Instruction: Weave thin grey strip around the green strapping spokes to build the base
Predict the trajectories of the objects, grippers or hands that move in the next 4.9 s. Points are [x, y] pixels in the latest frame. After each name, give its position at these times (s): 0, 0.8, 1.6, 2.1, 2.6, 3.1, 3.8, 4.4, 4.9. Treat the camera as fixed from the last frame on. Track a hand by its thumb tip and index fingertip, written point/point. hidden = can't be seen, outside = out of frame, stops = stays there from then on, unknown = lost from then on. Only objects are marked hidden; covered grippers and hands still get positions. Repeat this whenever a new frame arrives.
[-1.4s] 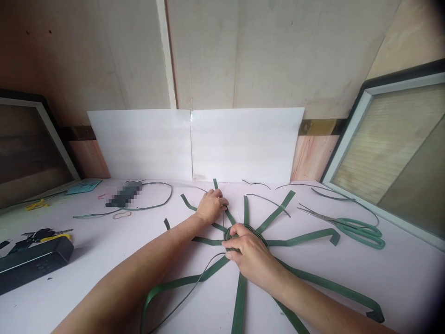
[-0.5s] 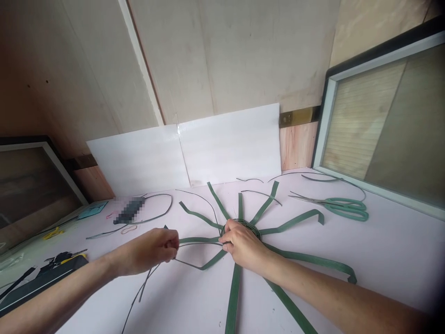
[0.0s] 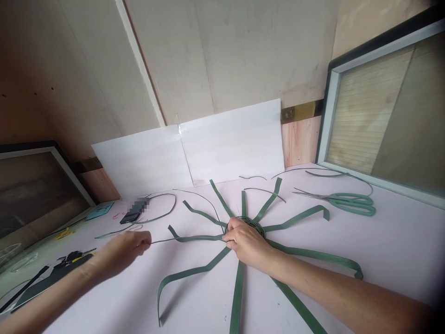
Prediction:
green strapping basket base with yellow centre: [243, 233] [243, 232] [243, 230] [244, 229] [242, 229] [242, 229] [242, 227] [230, 227] [229, 226]
thin grey weaving strip: [198, 240] [209, 238] [218, 227] [222, 222] [220, 226] [219, 225] [211, 212] [199, 229] [198, 226]
right hand: [229, 241]/[227, 251] [234, 240]/[239, 250] [232, 241]/[226, 245] [233, 243]/[227, 240] [234, 242]/[229, 241] [234, 240]/[232, 248] [237, 214]/[233, 212] [239, 237]/[228, 237] [233, 241]/[229, 250]

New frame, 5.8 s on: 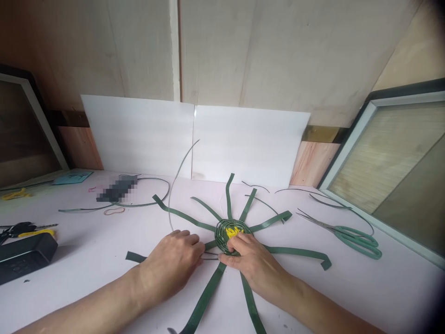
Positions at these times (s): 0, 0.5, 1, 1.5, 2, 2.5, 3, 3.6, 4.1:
thin grey weaving strip: [204, 256] [168, 276] [170, 267] [177, 247] [192, 230] [186, 260] [205, 255] [207, 254] [200, 240]
left hand: [196, 254]/[192, 263] [136, 268]/[136, 278] [142, 277]/[138, 287] [182, 192]/[181, 200] [197, 204]/[198, 207] [180, 248]/[177, 255] [201, 244]/[206, 247] [206, 255]/[202, 262] [195, 251]/[197, 256]
right hand: [236, 257]/[217, 259] [239, 254]/[222, 264] [237, 253]/[226, 264] [236, 254]/[225, 264] [242, 257]/[228, 264] [241, 255]/[228, 264] [240, 256]/[224, 261] [242, 258]/[230, 264] [249, 262]/[233, 267]

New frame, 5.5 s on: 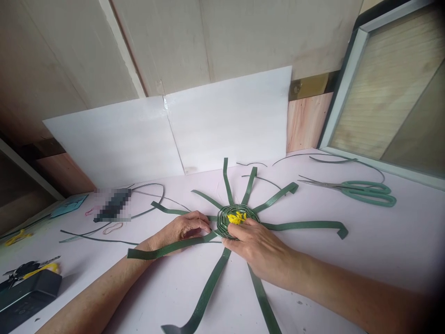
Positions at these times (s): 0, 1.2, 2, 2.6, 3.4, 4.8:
green strapping basket base with yellow centre: [237, 222] [241, 217] [240, 219] [235, 222] [217, 203] [235, 218]
thin grey weaving strip: [198, 218] [200, 206] [201, 205] [181, 216] [144, 242] [150, 253]
left hand: [205, 240]/[212, 237] [217, 218]/[215, 226] [222, 221]/[221, 229] [212, 222]/[211, 229] [191, 229]/[202, 228] [208, 248]/[216, 248]
right hand: [248, 244]/[227, 246] [246, 236]/[229, 241] [244, 233]/[241, 242] [254, 221]/[245, 222] [256, 217]/[263, 230] [253, 212]/[236, 212]

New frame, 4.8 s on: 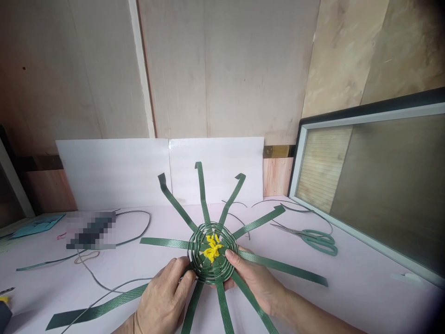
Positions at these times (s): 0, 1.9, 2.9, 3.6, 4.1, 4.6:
green strapping basket base with yellow centre: [213, 252] [200, 263] stops
thin grey weaving strip: [136, 280] [137, 302] [133, 293] [143, 276] [138, 284] [167, 307]
left hand: [187, 279]/[194, 281] [179, 289]/[191, 286] [183, 286]/[187, 292] [175, 288]/[183, 289] [176, 292]/[183, 294] [155, 298]/[160, 297]
right hand: [226, 248]/[215, 248] [202, 290]/[191, 301] [199, 288]/[193, 295] [200, 286]/[190, 298] [205, 289]/[192, 300] [205, 285]/[196, 307]

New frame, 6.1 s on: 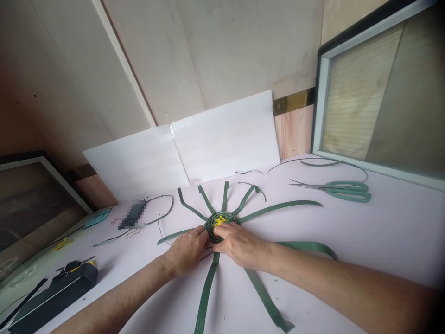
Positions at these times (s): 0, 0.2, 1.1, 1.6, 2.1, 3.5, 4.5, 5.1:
thin grey weaving strip: [206, 253] [208, 254] [200, 262] [201, 251] [198, 256] [189, 252] [184, 252] [190, 247]
left hand: [206, 245]/[204, 248] [198, 250]/[206, 248] [201, 239]/[199, 245] [206, 229]/[209, 232] [204, 231]/[206, 234] [183, 254]/[172, 263] [188, 254]/[189, 249] [184, 261]/[182, 265]
right hand: [222, 244]/[218, 255] [223, 244]/[220, 256] [224, 245]/[219, 255] [220, 248]/[225, 255] [217, 241]/[214, 244] [215, 240]/[210, 249] [212, 243]/[214, 253] [216, 241]/[211, 242]

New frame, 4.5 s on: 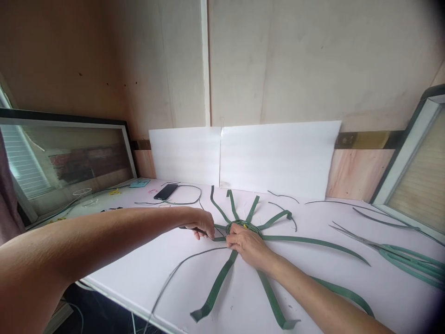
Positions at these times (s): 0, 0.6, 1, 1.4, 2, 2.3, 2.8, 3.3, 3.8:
green strapping basket base with yellow centre: [241, 233] [245, 233] [245, 233] [245, 231] [247, 230] [245, 228] [238, 226] [233, 225] [232, 225]
thin grey weaving strip: [207, 238] [214, 236] [215, 227] [220, 215] [221, 212] [223, 222] [202, 218] [195, 226] [191, 227]
left hand: [210, 241]/[212, 237] [207, 244]/[205, 247] [205, 235]/[211, 237] [224, 231]/[223, 236] [227, 227]/[228, 236] [228, 229]/[227, 237] [224, 233]/[226, 237] [225, 237]/[228, 241] [220, 237]/[223, 238]
right hand: [232, 243]/[231, 251] [236, 242]/[231, 242] [234, 241]/[229, 240] [232, 242]/[229, 239] [232, 240]/[231, 240] [237, 241]/[232, 241] [271, 219]/[266, 220] [240, 242]/[235, 242] [241, 238]/[236, 245]

